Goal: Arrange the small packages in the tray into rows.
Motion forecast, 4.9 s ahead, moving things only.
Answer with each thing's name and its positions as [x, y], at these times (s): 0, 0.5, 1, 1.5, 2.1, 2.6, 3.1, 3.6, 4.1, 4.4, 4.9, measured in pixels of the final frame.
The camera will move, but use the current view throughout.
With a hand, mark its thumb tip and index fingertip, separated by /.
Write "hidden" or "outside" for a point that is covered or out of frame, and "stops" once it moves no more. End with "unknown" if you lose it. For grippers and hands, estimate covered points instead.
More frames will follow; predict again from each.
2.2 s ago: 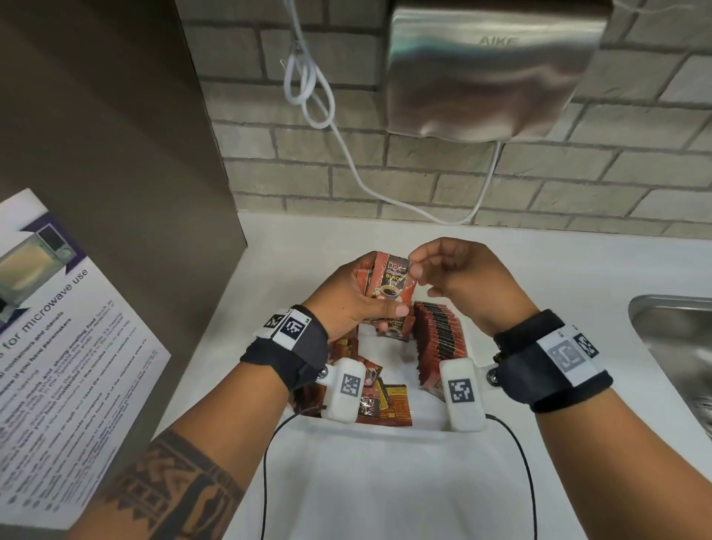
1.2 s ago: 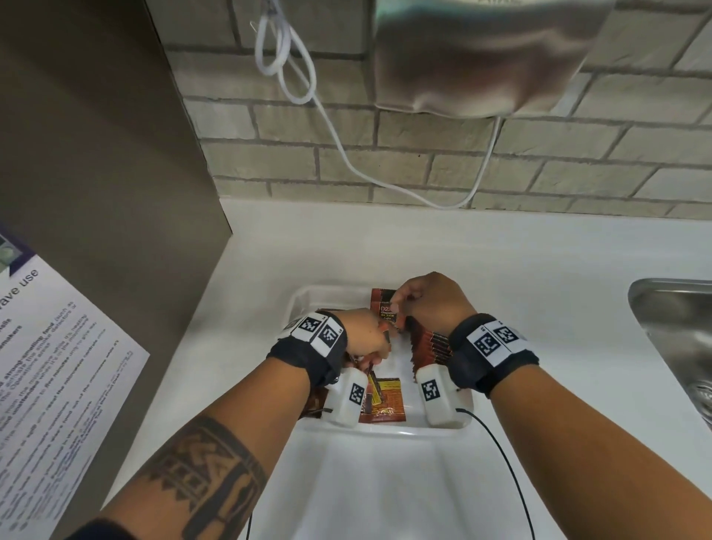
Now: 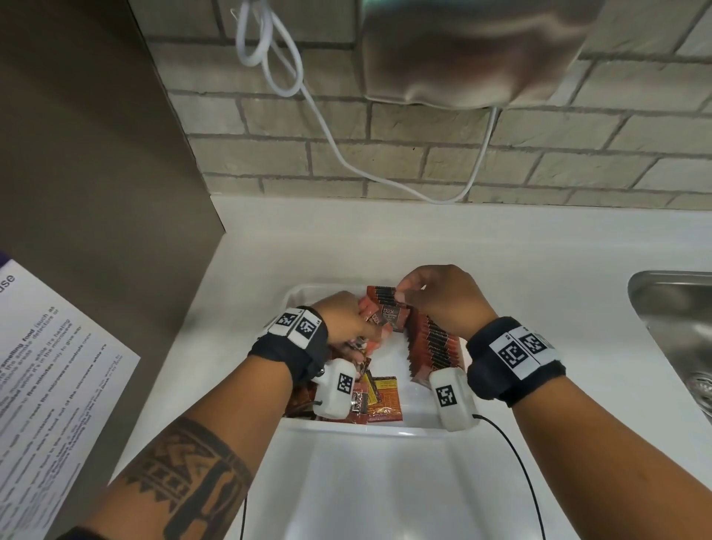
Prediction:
small stack of red coffee sachets: [370, 315] [377, 302] [377, 298] [370, 327] [388, 334] [384, 324] [370, 296] [351, 312] [387, 333] [387, 333] [385, 323]
red coffee sachet: hidden hidden [381, 294] [389, 313] [392, 317] hidden hidden hidden hidden hidden hidden
red coffee sachet: hidden hidden hidden hidden hidden hidden [383, 294] [389, 309] [392, 316] [392, 315] hidden
left hand: [389, 338]/[382, 332] [395, 333]/[400, 303] [392, 324]/[390, 306] [377, 345]/[363, 349] [390, 350]/[376, 355] [387, 347]/[380, 350] [398, 322]/[401, 301] [372, 338]/[349, 339] [396, 351]/[376, 358] [397, 350]/[375, 354] [387, 349]/[384, 348]
right hand: [399, 292]/[400, 292] [393, 290]/[395, 288] [399, 278]/[396, 280] [402, 304]/[394, 307] [399, 314]/[396, 313] [410, 295]/[403, 297] [394, 284]/[397, 285] [403, 291]/[398, 294] [400, 312]/[390, 320] [397, 315]/[393, 317] [407, 297]/[402, 299]

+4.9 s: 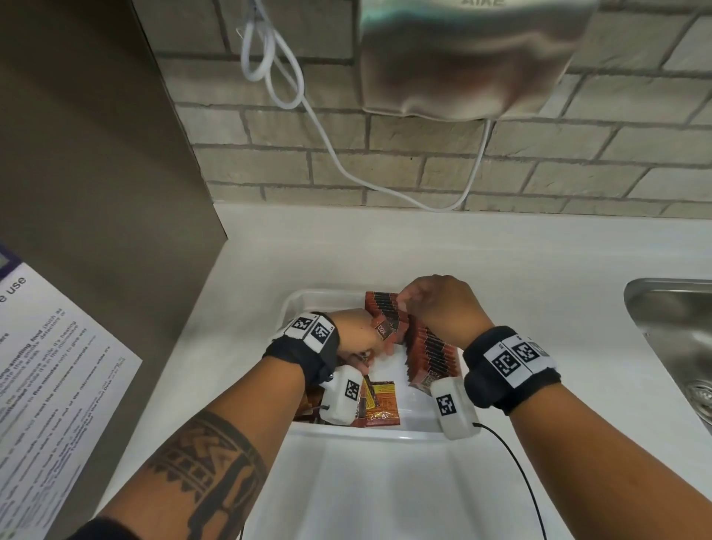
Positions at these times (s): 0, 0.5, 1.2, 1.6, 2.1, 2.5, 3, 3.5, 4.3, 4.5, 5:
small stack of red coffee sachets: [383, 328] [370, 303] [385, 340] [388, 340] [387, 339] [378, 308] [366, 308] [384, 343] [386, 344] [379, 334] [386, 305]
red coffee sachet: hidden [381, 302] [389, 326] [390, 325] [390, 324] hidden hidden hidden hidden hidden hidden
red coffee sachet: hidden hidden hidden hidden hidden hidden [382, 300] [389, 331] [392, 330] [392, 332] hidden
left hand: [385, 354]/[382, 353] [392, 331]/[389, 319] [389, 363]/[371, 365] [394, 361]/[378, 363] [391, 362]/[377, 365] [398, 326]/[401, 319] [388, 328]/[381, 324] [398, 365]/[381, 359] [396, 364]/[377, 367] [380, 359]/[382, 357] [392, 333]/[390, 315]
right hand: [405, 302]/[399, 304] [392, 290]/[393, 290] [397, 321]/[390, 330] [399, 322]/[392, 326] [401, 314]/[392, 314] [393, 305]/[392, 301] [402, 282]/[400, 289] [401, 321]/[392, 326] [397, 320]/[394, 322] [401, 309]/[397, 311] [392, 291]/[397, 289]

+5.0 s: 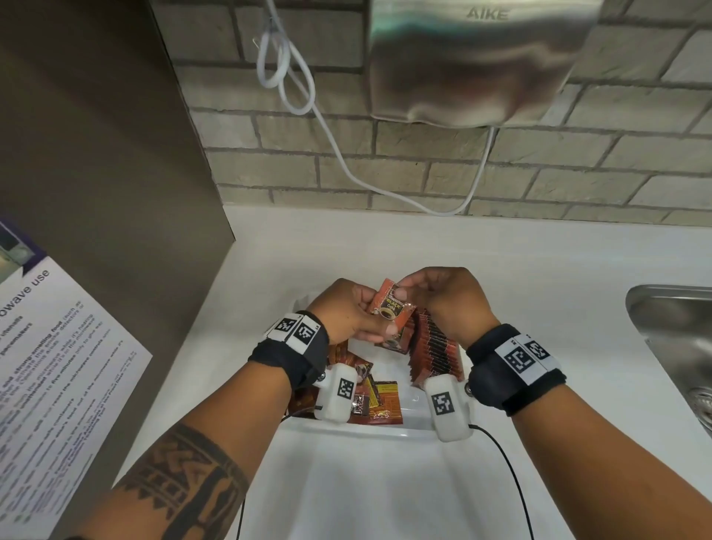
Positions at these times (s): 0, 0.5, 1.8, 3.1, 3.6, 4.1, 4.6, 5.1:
small stack of red coffee sachets: [390, 305] [388, 329] [397, 333] hidden hidden hidden hidden hidden
bunch of red and orange sachets: hidden hidden hidden [342, 358] [343, 359] [355, 350] [359, 365] [362, 354]
left hand: [396, 332]/[394, 315] [385, 359]/[353, 353] [391, 358]/[394, 353] [330, 362]/[343, 344] [335, 388]/[337, 350] [334, 386]/[331, 353] [342, 406]/[351, 337] [352, 392]/[363, 333]
right hand: [397, 291]/[401, 289] [399, 313]/[393, 319] [397, 318]/[394, 320] [344, 364]/[352, 368] [352, 358]/[362, 368] [365, 347]/[375, 354] [370, 367]/[379, 369] [367, 354]/[372, 353]

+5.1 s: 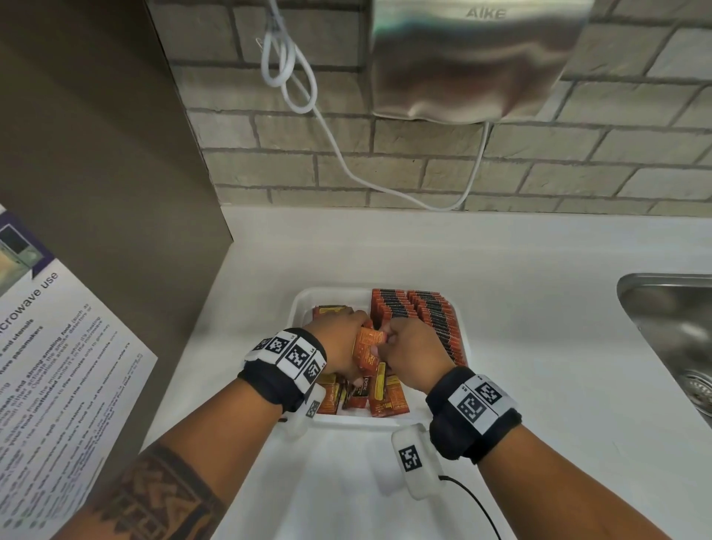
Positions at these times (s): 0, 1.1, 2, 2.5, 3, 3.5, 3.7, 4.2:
bunch of red and orange sachets: [368, 349] [355, 309] [351, 300] [353, 292] [367, 306] [378, 307] [386, 314] [370, 315]
left hand: [360, 386]/[368, 328] [361, 288]/[364, 280] [356, 294]/[358, 279] [353, 292]/[351, 266] [373, 308]/[375, 271] [357, 292]/[351, 279] [362, 307]/[357, 299] [362, 305]/[363, 279]
right hand: [373, 348]/[378, 347] [368, 304]/[370, 296] [384, 305]/[366, 298] [399, 276]/[394, 265] [376, 271]/[362, 279] [377, 281]/[365, 294] [373, 278]/[368, 285] [355, 301]/[354, 298]

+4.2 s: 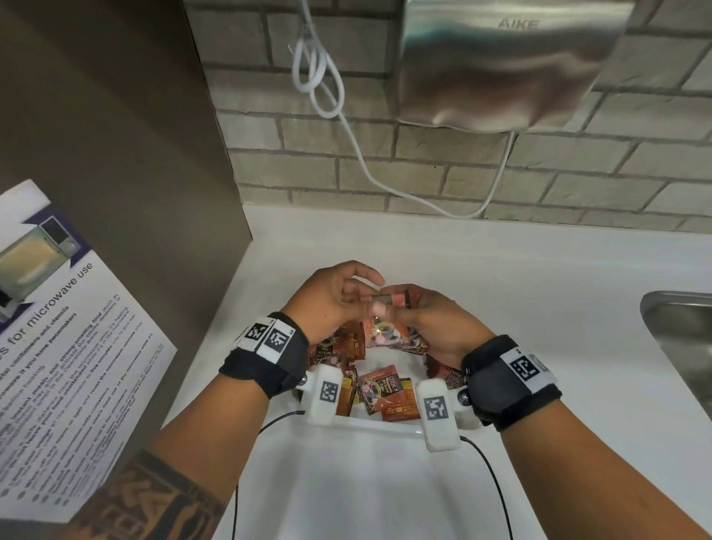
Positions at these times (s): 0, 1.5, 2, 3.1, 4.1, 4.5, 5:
bunch of red and orange sachets: [386, 320] [441, 300] [438, 308] [407, 308] [431, 284] [435, 288] [410, 311]
few red and orange sachets: [385, 392] [400, 401] [404, 390] [372, 315] [372, 331] [369, 320] hidden
left hand: [378, 309]/[380, 283] [392, 394]/[399, 364] [397, 395]/[390, 366] [370, 308]/[391, 300] [395, 315]/[390, 311] [376, 303]/[385, 294] [404, 335]/[433, 271]
right hand: [371, 305]/[370, 302] [427, 294]/[426, 291] [424, 302]/[421, 298] [372, 321]/[379, 322] [400, 276]/[401, 272] [412, 284]/[417, 267] [382, 310]/[374, 307]

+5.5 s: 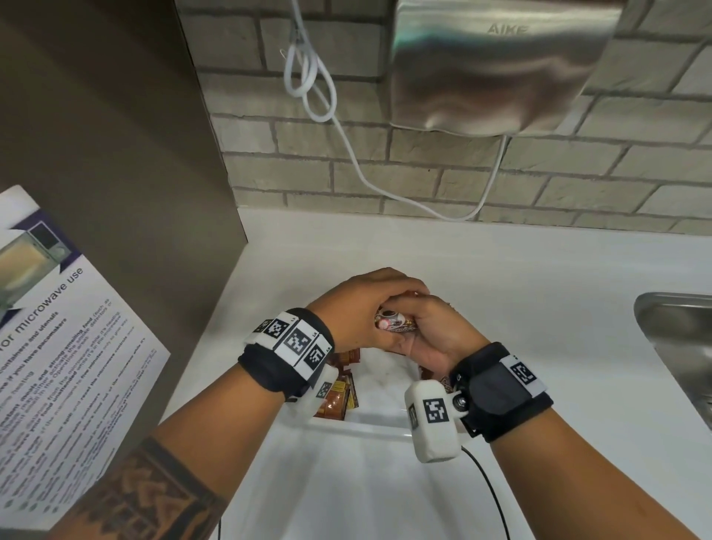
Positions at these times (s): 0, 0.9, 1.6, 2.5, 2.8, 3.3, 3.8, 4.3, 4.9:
bunch of red and orange sachets: [395, 321] [383, 282] [394, 292] [404, 355] [407, 355] [390, 337] [390, 320] [383, 347] [405, 357]
red coffee sachet: hidden hidden [401, 293] [409, 341] [410, 341] hidden hidden hidden hidden
red coffee sachet: hidden hidden hidden hidden hidden hidden [399, 318] [403, 346] [410, 345]
left hand: [397, 339]/[426, 292] [400, 276]/[409, 262] [416, 316]/[411, 287] [407, 376]/[391, 375] [411, 373]/[399, 371] [406, 349]/[403, 350] [410, 343]/[409, 326] [394, 369]/[373, 363] [412, 381]/[392, 377]
right hand: [380, 304]/[371, 295] [415, 274]/[422, 261] [412, 280]/[411, 281] [414, 340]/[410, 343] [413, 343]/[410, 338] [415, 320]/[415, 318] [412, 306]/[410, 307] [420, 334]/[413, 340] [414, 337]/[411, 342]

